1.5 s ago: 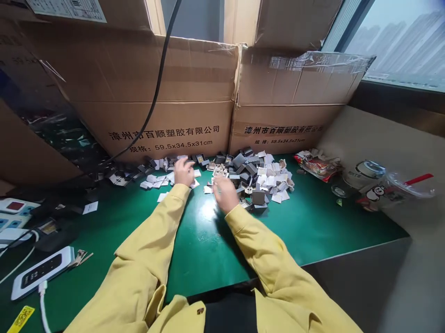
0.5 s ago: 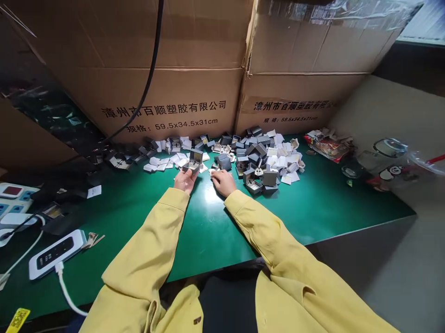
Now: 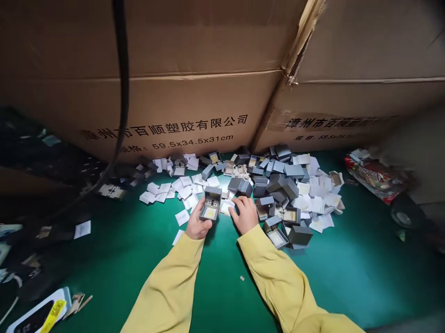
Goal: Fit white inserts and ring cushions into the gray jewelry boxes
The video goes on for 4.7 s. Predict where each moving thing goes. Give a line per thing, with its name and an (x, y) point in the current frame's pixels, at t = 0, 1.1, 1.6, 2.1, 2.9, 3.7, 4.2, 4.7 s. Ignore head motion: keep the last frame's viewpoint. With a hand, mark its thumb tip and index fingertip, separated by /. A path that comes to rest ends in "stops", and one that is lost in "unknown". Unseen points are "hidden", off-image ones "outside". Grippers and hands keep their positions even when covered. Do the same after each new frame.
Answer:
gray jewelry box: (211, 205) (211, 218) (215, 224) (214, 215) (221, 211) (218, 215) stops
left hand: (212, 222)/(210, 198) (215, 233)/(212, 213) (221, 239)/(211, 212) (219, 231)/(214, 206) (222, 234)/(215, 202) (222, 237)/(217, 204) (216, 226)/(216, 206) (215, 226)/(216, 206)

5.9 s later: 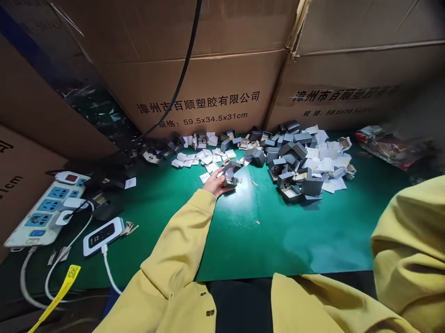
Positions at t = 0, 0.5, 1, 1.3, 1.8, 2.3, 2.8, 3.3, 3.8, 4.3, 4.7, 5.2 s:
gray jewelry box: (230, 174) (217, 167) (190, 166) (193, 166) (191, 169) (212, 170) (214, 171) (225, 175) (225, 176) (227, 178) (226, 179) (219, 175)
left hand: (227, 177)/(226, 168) (212, 170)/(216, 163) (183, 169)/(186, 165) (187, 169)/(192, 164) (185, 170)/(193, 163) (209, 171)/(220, 171) (209, 172)/(220, 171) (218, 174)/(224, 172) (221, 176)/(223, 172) (223, 177)/(228, 173) (222, 181)/(225, 172) (217, 178)/(220, 169)

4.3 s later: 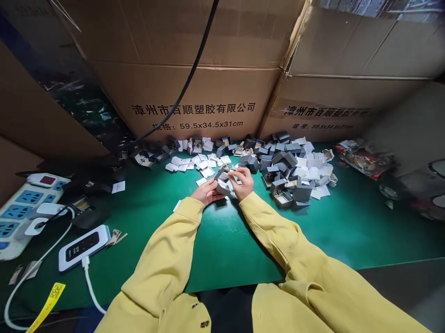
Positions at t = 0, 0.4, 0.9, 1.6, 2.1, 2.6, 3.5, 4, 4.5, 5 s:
gray jewelry box: (223, 182) (222, 183) (215, 180) (217, 179) (210, 187) (187, 175) (207, 180) (209, 179) (228, 180) (240, 183)
white ring cushion: hidden hidden hidden hidden hidden hidden (215, 176) (219, 176) (237, 161) (245, 156)
left hand: (219, 182)/(224, 177) (218, 186)/(221, 176) (213, 183)/(216, 173) (214, 183)/(216, 174) (204, 175)/(211, 174) (177, 171)/(189, 168) (196, 172)/(205, 170) (199, 172)/(210, 171) (222, 175)/(225, 177) (220, 154)/(224, 158)
right hand: (230, 175)/(231, 173) (227, 177)/(232, 171) (216, 192)/(217, 183) (211, 197)/(213, 188) (212, 197)/(210, 187) (197, 168)/(201, 161) (218, 183)/(214, 171) (219, 181)/(218, 169) (237, 158)/(233, 157) (244, 155)/(242, 154)

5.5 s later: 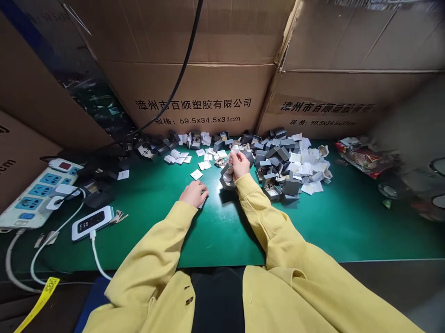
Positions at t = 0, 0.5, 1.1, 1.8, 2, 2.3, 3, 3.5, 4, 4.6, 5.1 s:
gray jewelry box: (227, 177) (231, 173) (226, 177) (210, 178) (209, 177) (211, 177) (208, 177) (207, 176) (208, 176) (211, 177) (214, 179)
white square lid insert: (190, 185) (207, 180) (222, 169) (212, 170) (211, 170) (212, 170) (210, 169) (209, 169) (208, 168) (210, 169) hidden
white ring cushion: (234, 153) (238, 148) (229, 154) (232, 165) (227, 165) (223, 169) (221, 170) (222, 169) (221, 168) (222, 169) (225, 169)
left hand: (207, 194)/(206, 194) (203, 191)/(204, 190) (222, 168)/(226, 165) (207, 165)/(218, 167) (208, 165)/(220, 170) (208, 166)/(220, 169) (205, 165)/(218, 168) (205, 164)/(215, 165) (204, 163)/(214, 164) (206, 164)/(216, 163) (211, 166)/(218, 166)
right hand: (232, 149)/(232, 150) (236, 148)/(235, 148) (227, 152)/(224, 155) (232, 163)/(233, 160) (227, 167)/(227, 161) (222, 173)/(222, 165) (221, 176)/(221, 164) (222, 176)/(223, 163) (221, 174)/(226, 166) (221, 174)/(222, 164) (226, 174)/(226, 164)

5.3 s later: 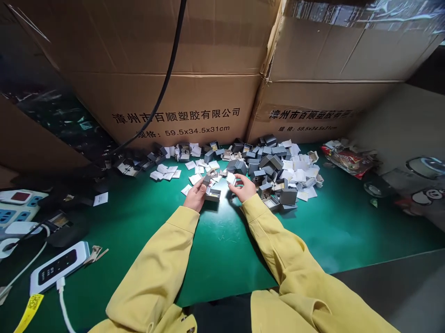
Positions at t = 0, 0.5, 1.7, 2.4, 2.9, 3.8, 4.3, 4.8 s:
white ring cushion: (231, 179) (228, 183) (221, 187) (222, 192) (220, 190) (222, 190) hidden hidden
left hand: (206, 184)/(208, 178) (216, 194)/(210, 180) stops
right hand: (229, 186)/(231, 178) (228, 189)/(227, 178) (221, 195)/(220, 186) (221, 197)/(219, 187) (222, 199)/(218, 197) (216, 195)/(216, 187) (218, 195)/(216, 191) (218, 196)/(217, 195)

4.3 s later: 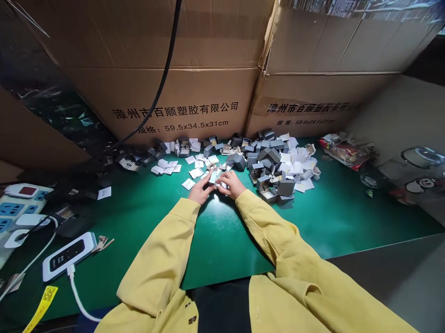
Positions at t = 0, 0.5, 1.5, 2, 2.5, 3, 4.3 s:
gray jewelry box: (214, 181) (214, 181) (214, 185) (214, 186) (216, 186) (217, 187) (220, 188)
left hand: (216, 186)/(213, 170) (216, 186)/(214, 170) (213, 180)/(218, 173) (218, 185)/(220, 176) (219, 185)/(218, 177) (218, 187)/(219, 178) (216, 189)/(219, 173)
right hand: (217, 188)/(215, 184) (217, 188)/(217, 188) (214, 193)/(213, 188) (212, 197)/(214, 191) (212, 200)/(216, 192) (217, 202)/(216, 191) (225, 186)/(228, 189)

